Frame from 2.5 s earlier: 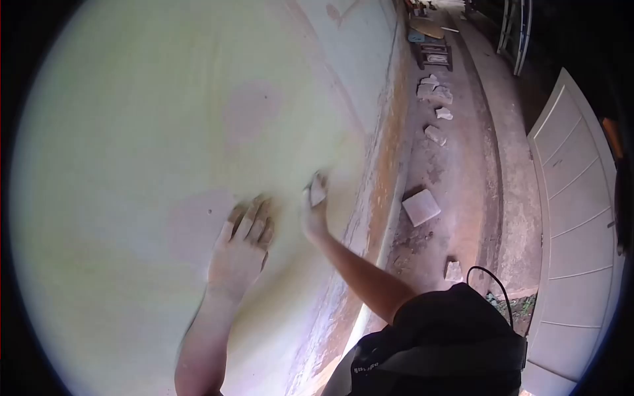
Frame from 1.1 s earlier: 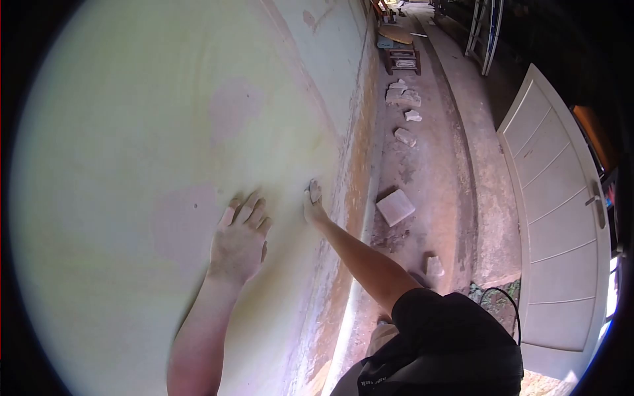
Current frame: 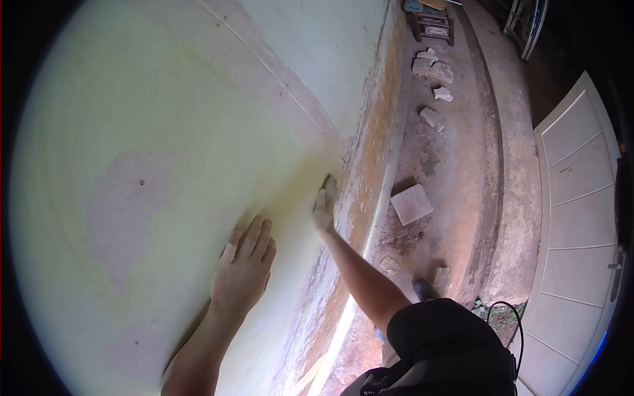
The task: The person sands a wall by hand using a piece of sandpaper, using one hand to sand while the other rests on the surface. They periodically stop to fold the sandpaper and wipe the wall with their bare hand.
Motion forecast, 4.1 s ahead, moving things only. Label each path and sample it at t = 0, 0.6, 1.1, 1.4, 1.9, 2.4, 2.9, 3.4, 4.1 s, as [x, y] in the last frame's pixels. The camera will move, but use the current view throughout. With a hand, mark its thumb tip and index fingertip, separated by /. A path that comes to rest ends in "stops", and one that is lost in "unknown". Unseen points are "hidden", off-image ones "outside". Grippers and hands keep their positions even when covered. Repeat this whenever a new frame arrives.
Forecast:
dusty folded sandpaper: [326, 188] [319, 185] [305, 203] [336, 179] [340, 175] [342, 173] [334, 168] [316, 175] [311, 156]
left hand: [263, 262]/[267, 239] [268, 258]/[270, 238] [273, 261]/[273, 239] stops
right hand: [320, 187]/[329, 173] [310, 192]/[318, 173] [289, 210]/[304, 189] [332, 170]/[339, 167] [324, 171]/[329, 160] [335, 171]/[333, 168] [330, 172]/[332, 163] [311, 185]/[313, 169] [304, 166]/[305, 150]

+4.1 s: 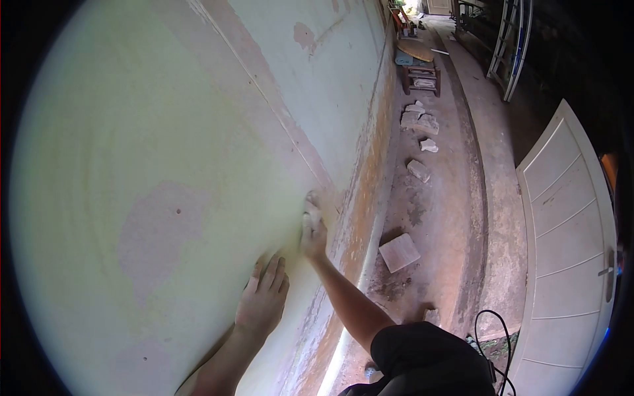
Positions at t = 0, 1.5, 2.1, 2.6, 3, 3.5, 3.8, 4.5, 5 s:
dusty folded sandpaper: [312, 206] [265, 336] [279, 323] [270, 343] [283, 335] outside outside outside [299, 395]
left hand: [279, 295]/[281, 273] [236, 373]/[240, 354] [241, 367]/[247, 351] [235, 378]/[239, 362] outside [269, 392]/[279, 388] [265, 394]/[275, 389] outside [273, 389]/[283, 387]
right hand: [306, 215]/[307, 201] [258, 346]/[262, 321] [271, 336]/[272, 319] [273, 350]/[269, 335] [288, 332]/[282, 331] outside/[293, 391] outside/[314, 394] outside/[301, 394] outside/[298, 387]

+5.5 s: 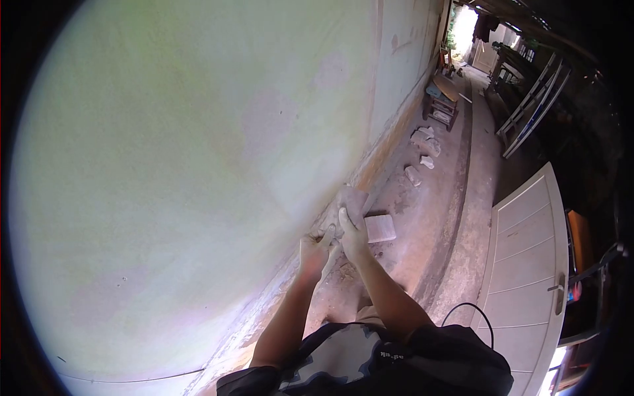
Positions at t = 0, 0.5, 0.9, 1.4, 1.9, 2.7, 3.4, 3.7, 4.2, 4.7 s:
dusty folded sandpaper: [349, 206] [318, 224] [331, 224] [320, 228] [310, 202] [295, 204] [306, 207] [310, 217] [304, 217] [298, 217]
left hand: [330, 227]/[335, 236] [322, 233]/[314, 215] [324, 220]/[316, 212] [308, 217]/[303, 219] [257, 233]/[257, 206] [257, 230]/[262, 211] [261, 237]/[269, 217] [264, 220]/[278, 200] [271, 206]/[287, 187] [273, 205]/[288, 187]
right hand: [341, 208]/[338, 203] [326, 235]/[324, 235] [336, 240]/[332, 211] [314, 241]/[311, 222] [304, 211]/[308, 196] [292, 215]/[302, 196] [298, 226]/[303, 211] [302, 229]/[305, 218] [299, 225]/[307, 209] [292, 230]/[298, 209]

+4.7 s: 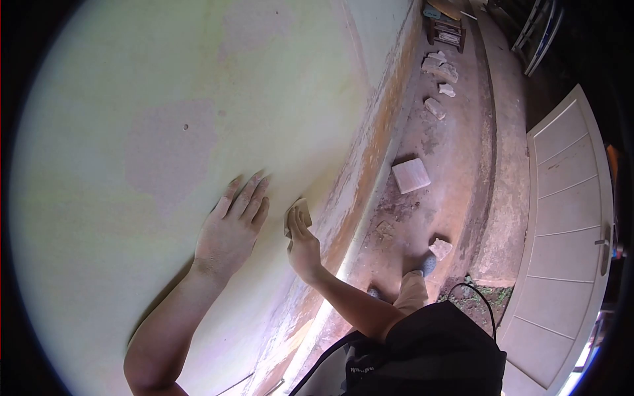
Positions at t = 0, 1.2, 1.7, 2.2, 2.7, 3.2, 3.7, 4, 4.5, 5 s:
dusty folded sandpaper: [298, 215] [305, 190] [289, 203] [298, 200] [323, 188] [332, 154] [341, 144] [336, 149] [343, 135] [347, 119]
left hand: [252, 226]/[262, 198] [256, 225]/[264, 198] [259, 223]/[268, 197] [258, 220]/[265, 195] [258, 209]/[268, 185] [257, 173]/[269, 148] [275, 149]/[286, 127] [290, 145]/[300, 124] [292, 148]/[301, 125] [289, 141]/[298, 118]
right hand: [296, 231]/[295, 207] [299, 211]/[299, 184] [286, 225]/[277, 201] [292, 220]/[284, 196] [318, 202]/[313, 183] [328, 160]/[328, 141] [338, 151]/[337, 142] [332, 163]/[331, 141] [340, 147]/[339, 132] [343, 132]/[341, 120]

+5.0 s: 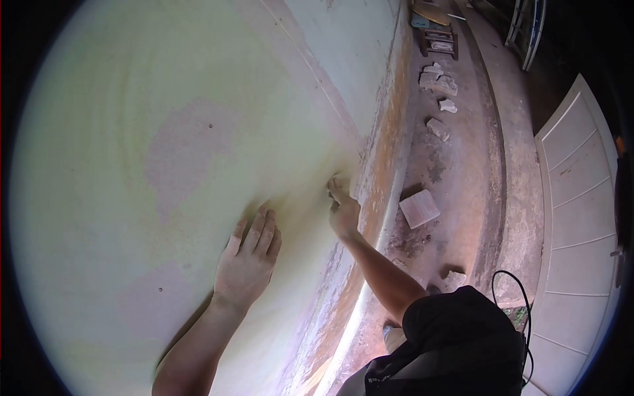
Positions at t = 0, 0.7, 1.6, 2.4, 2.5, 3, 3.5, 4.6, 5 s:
dusty folded sandpaper: [337, 187] [325, 207] [327, 204] [337, 178] [337, 176] [340, 152] [339, 157] [340, 153] [331, 167]
right hand: [333, 203]/[330, 189] [323, 220]/[315, 206] [326, 220]/[320, 199] [331, 185]/[332, 173] [333, 179]/[335, 167] [333, 149]/[343, 140] [327, 159]/[335, 147] [334, 155]/[338, 163] [324, 173]/[327, 160]

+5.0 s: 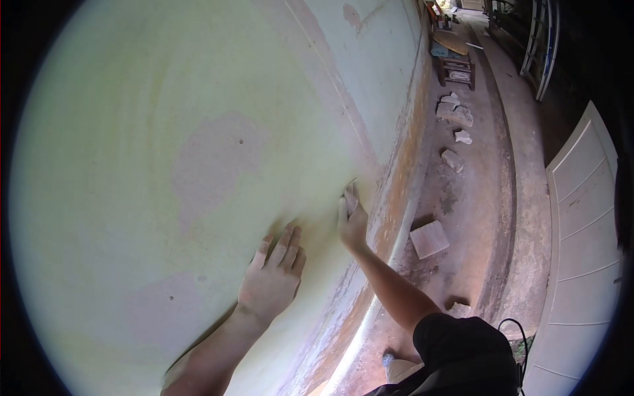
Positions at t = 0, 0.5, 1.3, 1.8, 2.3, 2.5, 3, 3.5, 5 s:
dusty folded sandpaper: [350, 194] [326, 248] [345, 224] [347, 220] [337, 238] [319, 257] [333, 268] [331, 274] [269, 287]
left hand: [291, 270]/[295, 250] [262, 307]/[271, 282] [234, 326]/[233, 303] [230, 327]/[234, 303] [219, 354]/[213, 335] [220, 353]/[213, 335] [223, 354]/[212, 336] [224, 353]/[212, 336] [198, 365]/[182, 348]
right hand: [343, 199]/[346, 186] [308, 264]/[318, 238] [340, 223]/[347, 211] [337, 220]/[345, 206] [321, 243]/[330, 223] [302, 268]/[313, 245] [328, 268]/[336, 253] [323, 278]/[326, 265] [249, 303]/[254, 277]

